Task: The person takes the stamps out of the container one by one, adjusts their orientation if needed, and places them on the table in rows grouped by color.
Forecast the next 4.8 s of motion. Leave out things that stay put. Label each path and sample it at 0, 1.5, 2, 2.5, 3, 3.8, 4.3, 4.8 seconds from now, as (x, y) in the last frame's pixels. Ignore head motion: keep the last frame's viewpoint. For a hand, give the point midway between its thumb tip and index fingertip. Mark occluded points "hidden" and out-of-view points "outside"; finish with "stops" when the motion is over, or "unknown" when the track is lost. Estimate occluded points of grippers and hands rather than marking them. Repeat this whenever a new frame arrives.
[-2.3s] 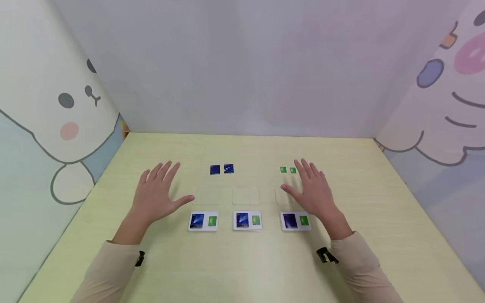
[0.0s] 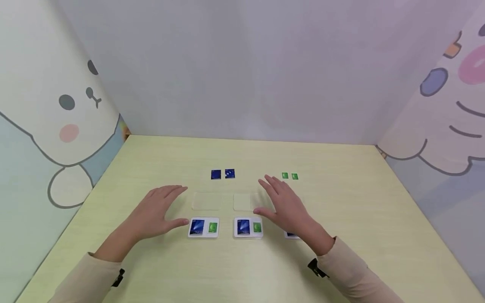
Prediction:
left hand: (184, 207) (189, 221) (191, 226) (192, 228) (190, 230) (191, 231) (192, 232) (194, 233)
right hand: (258, 198) (244, 208) (241, 209) (238, 210) (232, 211) (223, 214) (218, 215) (213, 218)

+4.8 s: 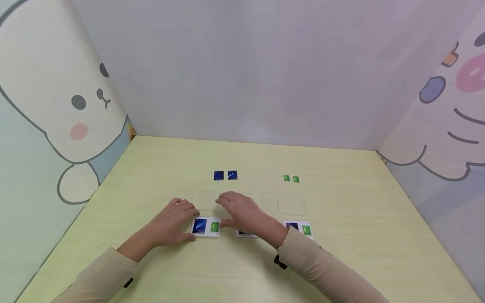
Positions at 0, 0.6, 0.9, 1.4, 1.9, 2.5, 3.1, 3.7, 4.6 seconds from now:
right hand: (216, 216) (213, 219) (212, 220) (209, 222) (205, 225) (201, 229) stops

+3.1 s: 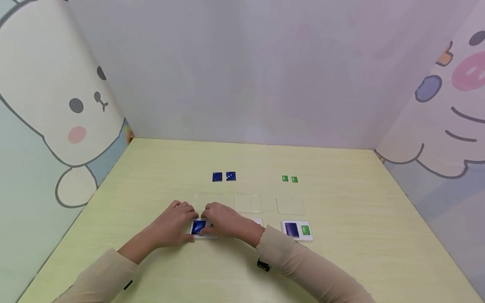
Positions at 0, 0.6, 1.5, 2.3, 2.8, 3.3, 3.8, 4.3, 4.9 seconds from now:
blue square stamp: (199, 227) (199, 227) (199, 227) (200, 226) (200, 225) (199, 228) (198, 228) (202, 226) (207, 220)
right hand: (199, 231) (197, 232) (198, 232) (198, 230) (198, 229) (196, 228) (197, 225) (200, 223) (206, 216)

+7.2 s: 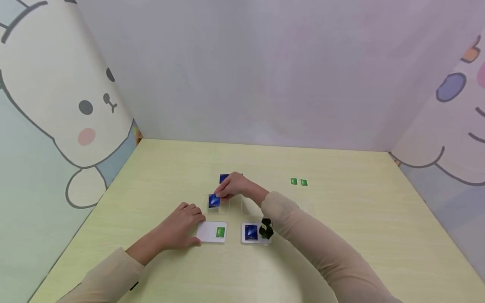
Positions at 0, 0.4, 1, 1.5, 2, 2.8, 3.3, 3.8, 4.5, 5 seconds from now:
blue square stamp: (214, 201) (213, 198) (212, 194) (212, 187) (213, 181) stops
right hand: (214, 197) (214, 194) (212, 190) (213, 183) (213, 178) stops

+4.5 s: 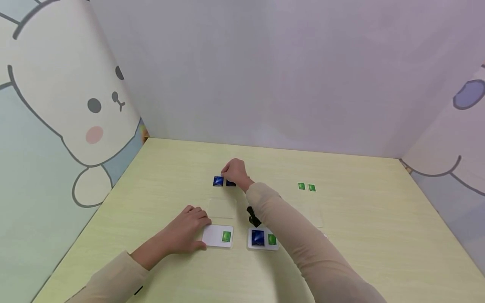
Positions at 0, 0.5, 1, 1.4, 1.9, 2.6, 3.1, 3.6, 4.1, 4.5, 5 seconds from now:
right hand: (220, 175) (222, 177) (223, 181) (225, 184) (222, 191) (224, 200) (225, 206) (226, 212) (226, 217) (227, 224) (226, 231)

